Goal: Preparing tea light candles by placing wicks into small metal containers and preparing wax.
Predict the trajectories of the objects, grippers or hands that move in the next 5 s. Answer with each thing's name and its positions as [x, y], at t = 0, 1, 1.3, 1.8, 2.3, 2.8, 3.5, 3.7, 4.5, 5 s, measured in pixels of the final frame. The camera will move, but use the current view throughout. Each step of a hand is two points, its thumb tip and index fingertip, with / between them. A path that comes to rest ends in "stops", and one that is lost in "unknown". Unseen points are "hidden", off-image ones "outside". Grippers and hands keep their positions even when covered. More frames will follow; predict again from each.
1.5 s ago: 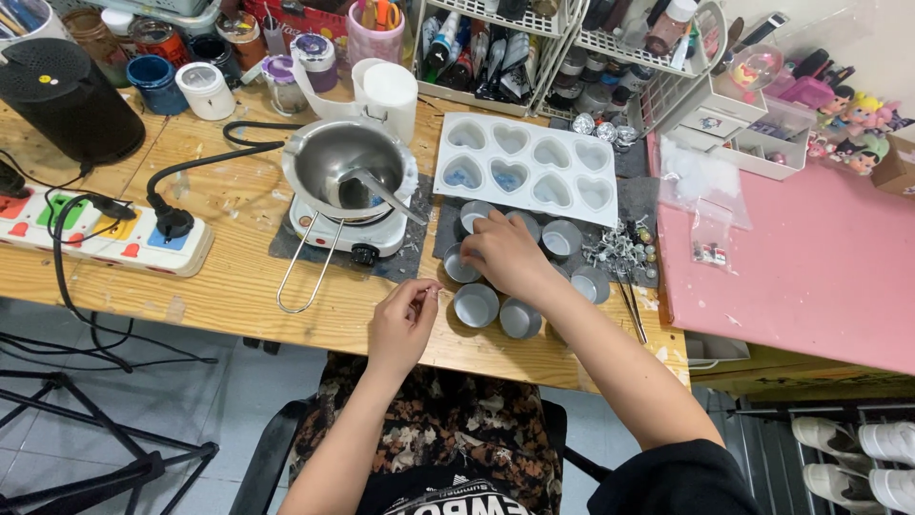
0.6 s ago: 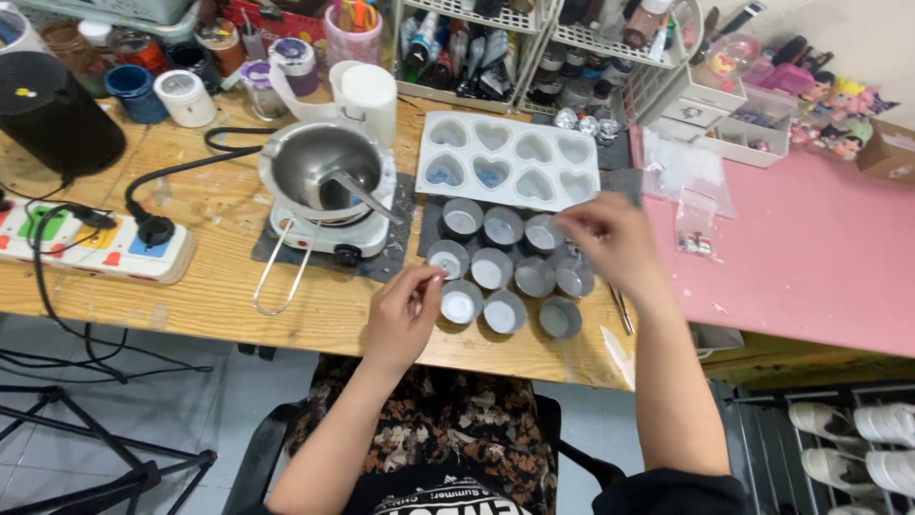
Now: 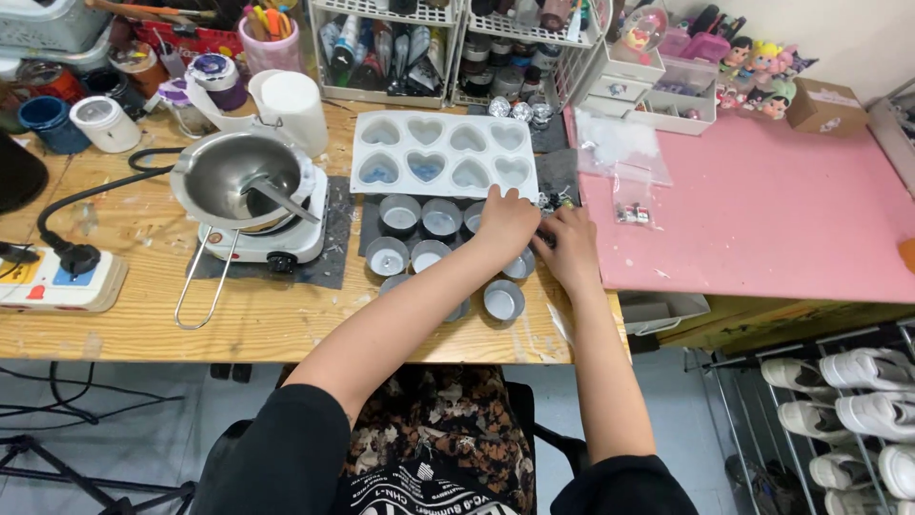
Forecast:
candle wick with metal tab: hidden [542, 216] [540, 228] [520, 260] [452, 318] [425, 313] [438, 209] [438, 209] [420, 214] [420, 214]
left hand: [522, 225]/[522, 224] [534, 222]/[529, 212] [534, 233]/[524, 222] [477, 241]/[465, 239] [447, 328]/[443, 330] [422, 316]/[419, 318] [353, 289]/[375, 276] [352, 287]/[372, 279] [394, 279]/[404, 248] [415, 310]/[416, 294]
right hand: [531, 240]/[538, 227] [546, 224]/[547, 214] [547, 232]/[547, 229] [538, 255]/[535, 255] [462, 326]/[463, 323] [438, 322]/[436, 311] [443, 212]/[446, 206] [441, 212]/[444, 207] [428, 250]/[425, 237] [435, 312]/[434, 298]

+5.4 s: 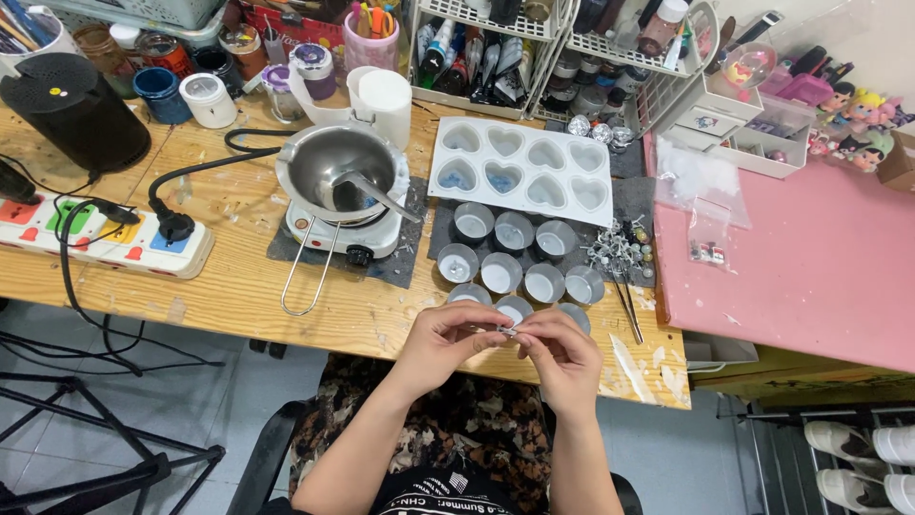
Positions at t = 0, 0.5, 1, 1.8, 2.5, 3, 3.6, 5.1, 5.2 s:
gray stirring spoon: [379, 196] [379, 196] [379, 196] [379, 196] [379, 196] [379, 196] [379, 196] [385, 161] [392, 159]
candle wick with metal tab: [509, 330] [520, 326] [522, 323] [522, 328] [519, 329] [517, 321] [518, 312] hidden hidden
left hand: [498, 342]/[505, 322] [503, 332]/[509, 316] [505, 334]/[511, 315] [515, 339]/[517, 324] [512, 332]/[509, 320] [509, 328]/[499, 323] [475, 337]/[483, 328] [313, 271]/[319, 304] [310, 269]/[318, 305]
right hand: [522, 338]/[523, 330] [533, 327]/[529, 326] [529, 329]/[532, 311] [528, 330]/[527, 322] [526, 322]/[521, 321] [530, 320]/[523, 319] [533, 305]/[536, 289] [434, 154]/[434, 152] [440, 154]/[440, 146]

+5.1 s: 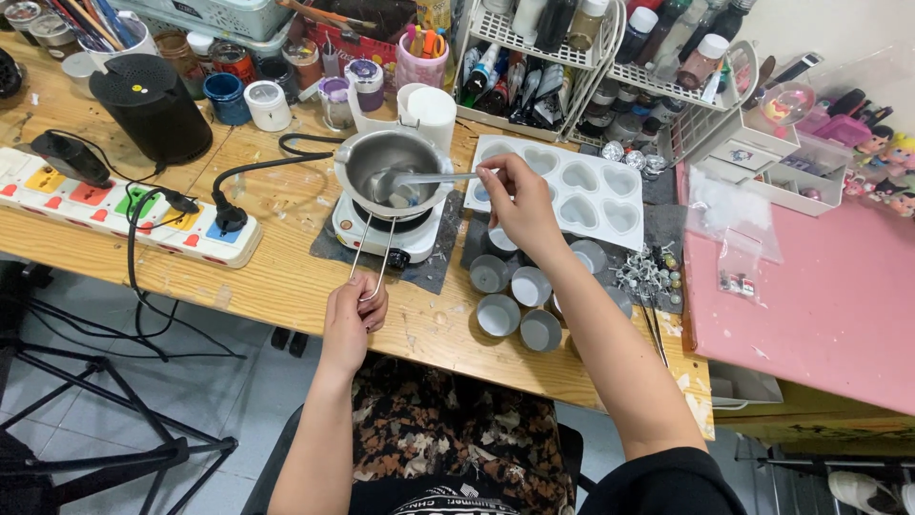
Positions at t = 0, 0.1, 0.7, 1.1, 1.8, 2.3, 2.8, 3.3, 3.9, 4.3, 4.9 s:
candle wick with metal tab: hidden hidden hidden [553, 334] [556, 359] [548, 354] [553, 351] [553, 363] [548, 363] [546, 361] [623, 270]
left hand: [359, 275]/[361, 306] [356, 273]/[360, 307] [429, 332]/[419, 357] [541, 336]/[551, 316] [547, 355]/[551, 349] [543, 345]/[552, 340] [546, 365]/[552, 340] [544, 371]/[553, 356] [544, 372]/[544, 349] [542, 369]/[545, 352] [505, 300]/[514, 298]
right hand: [481, 174]/[481, 172] [487, 175]/[488, 168] [544, 278]/[542, 273] [562, 341]/[568, 329] [559, 365]/[561, 358] [556, 366]/[555, 355] [561, 359]/[552, 357] [561, 361]/[548, 358] [562, 367]/[556, 362] [558, 370]/[554, 362] [621, 276]/[628, 272]

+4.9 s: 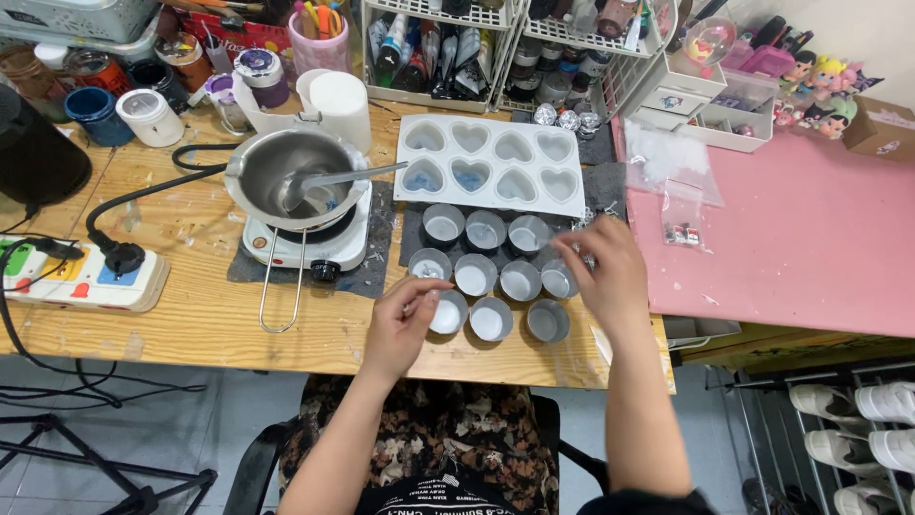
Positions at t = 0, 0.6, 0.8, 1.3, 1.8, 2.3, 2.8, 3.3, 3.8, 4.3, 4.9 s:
candle wick with metal tab: [556, 240] [527, 232] [527, 232] [530, 232] [526, 240] stops
left hand: [438, 294]/[448, 289] [420, 288]/[431, 295] [419, 287]/[430, 296] [418, 286]/[432, 294] [467, 285]/[480, 246] [498, 290]/[507, 256] [503, 286]/[527, 267] [523, 295]/[537, 263] [513, 292]/[512, 268] [496, 291]/[502, 280] [500, 314]/[498, 289]
right hand: [554, 248]/[561, 242] [528, 234]/[532, 230] [528, 236]/[531, 230] [537, 231]/[541, 226] [499, 311]/[504, 283] [501, 315]/[519, 288] [507, 313]/[515, 300] [517, 309]/[526, 297] [529, 288]/[533, 273] [517, 300]/[518, 285] [503, 323]/[503, 311]

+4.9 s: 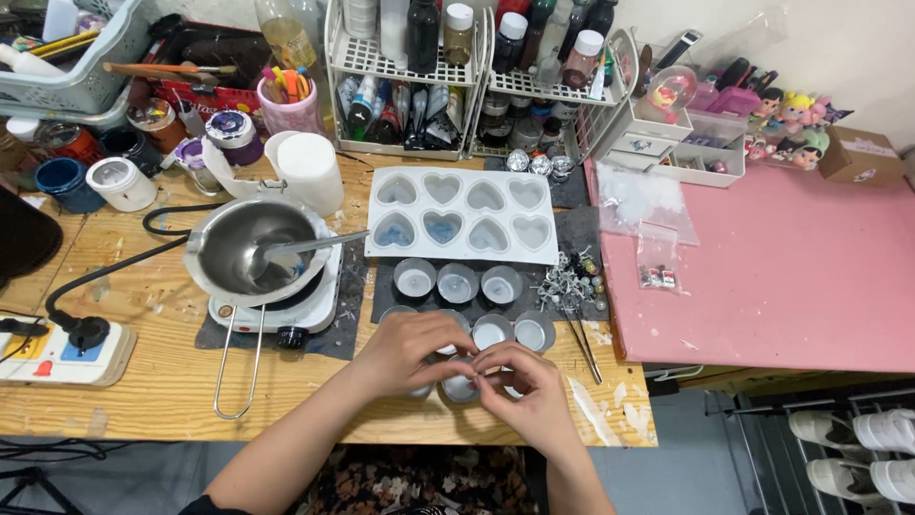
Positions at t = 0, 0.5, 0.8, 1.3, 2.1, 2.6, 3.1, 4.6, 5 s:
candle wick with metal tab: [472, 362] [477, 358] [472, 357] [455, 329] [443, 333] [448, 327] [455, 328] [448, 334] [447, 335]
left hand: [470, 376]/[467, 349] [468, 364]/[474, 353] [468, 363]/[467, 349] [441, 326]/[447, 305] [431, 308]/[431, 296] [434, 311]/[434, 298] [451, 339]/[449, 325] [433, 305]/[437, 290] [434, 306]/[437, 291]
right hand: [476, 383]/[476, 369] [483, 374]/[482, 356] [480, 364]/[483, 351] [464, 333]/[471, 324] [451, 342]/[455, 337] [453, 331]/[458, 322] [463, 330]/[464, 324] [456, 338]/[461, 335] [456, 338]/[460, 332]

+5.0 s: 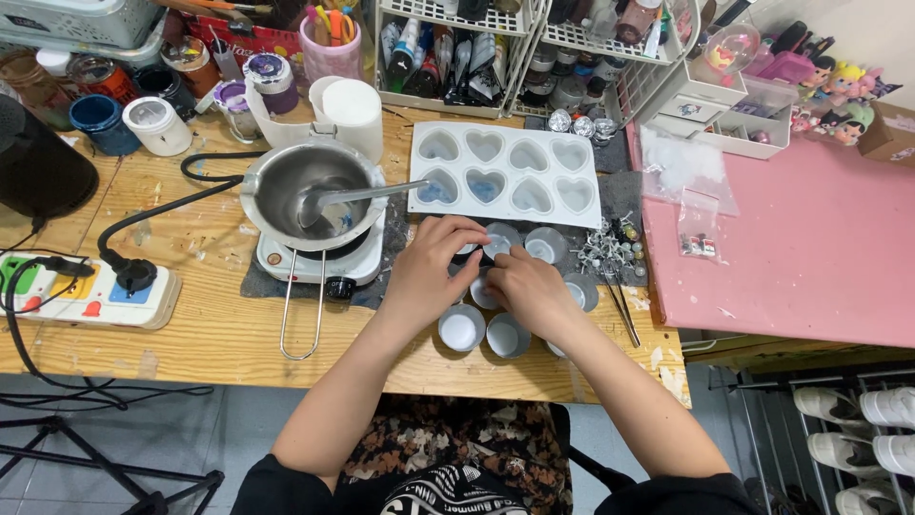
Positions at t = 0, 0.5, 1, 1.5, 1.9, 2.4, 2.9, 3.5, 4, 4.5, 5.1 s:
left hand: [481, 258]/[485, 244] [482, 262]/[485, 246] [482, 259]/[485, 245] [566, 285]/[562, 271] [594, 260]/[596, 251] [594, 243]/[594, 242] [599, 242]/[600, 240] [591, 253]/[594, 240] [584, 248]/[591, 238] [586, 252]/[593, 237] [588, 243]/[590, 243]
right hand: [493, 295]/[497, 289] [494, 291]/[497, 286] [575, 252]/[572, 244] [612, 262]/[619, 255] [609, 261]/[616, 259] [607, 266]/[615, 260] [604, 267]/[617, 261] [603, 263]/[618, 259] stops

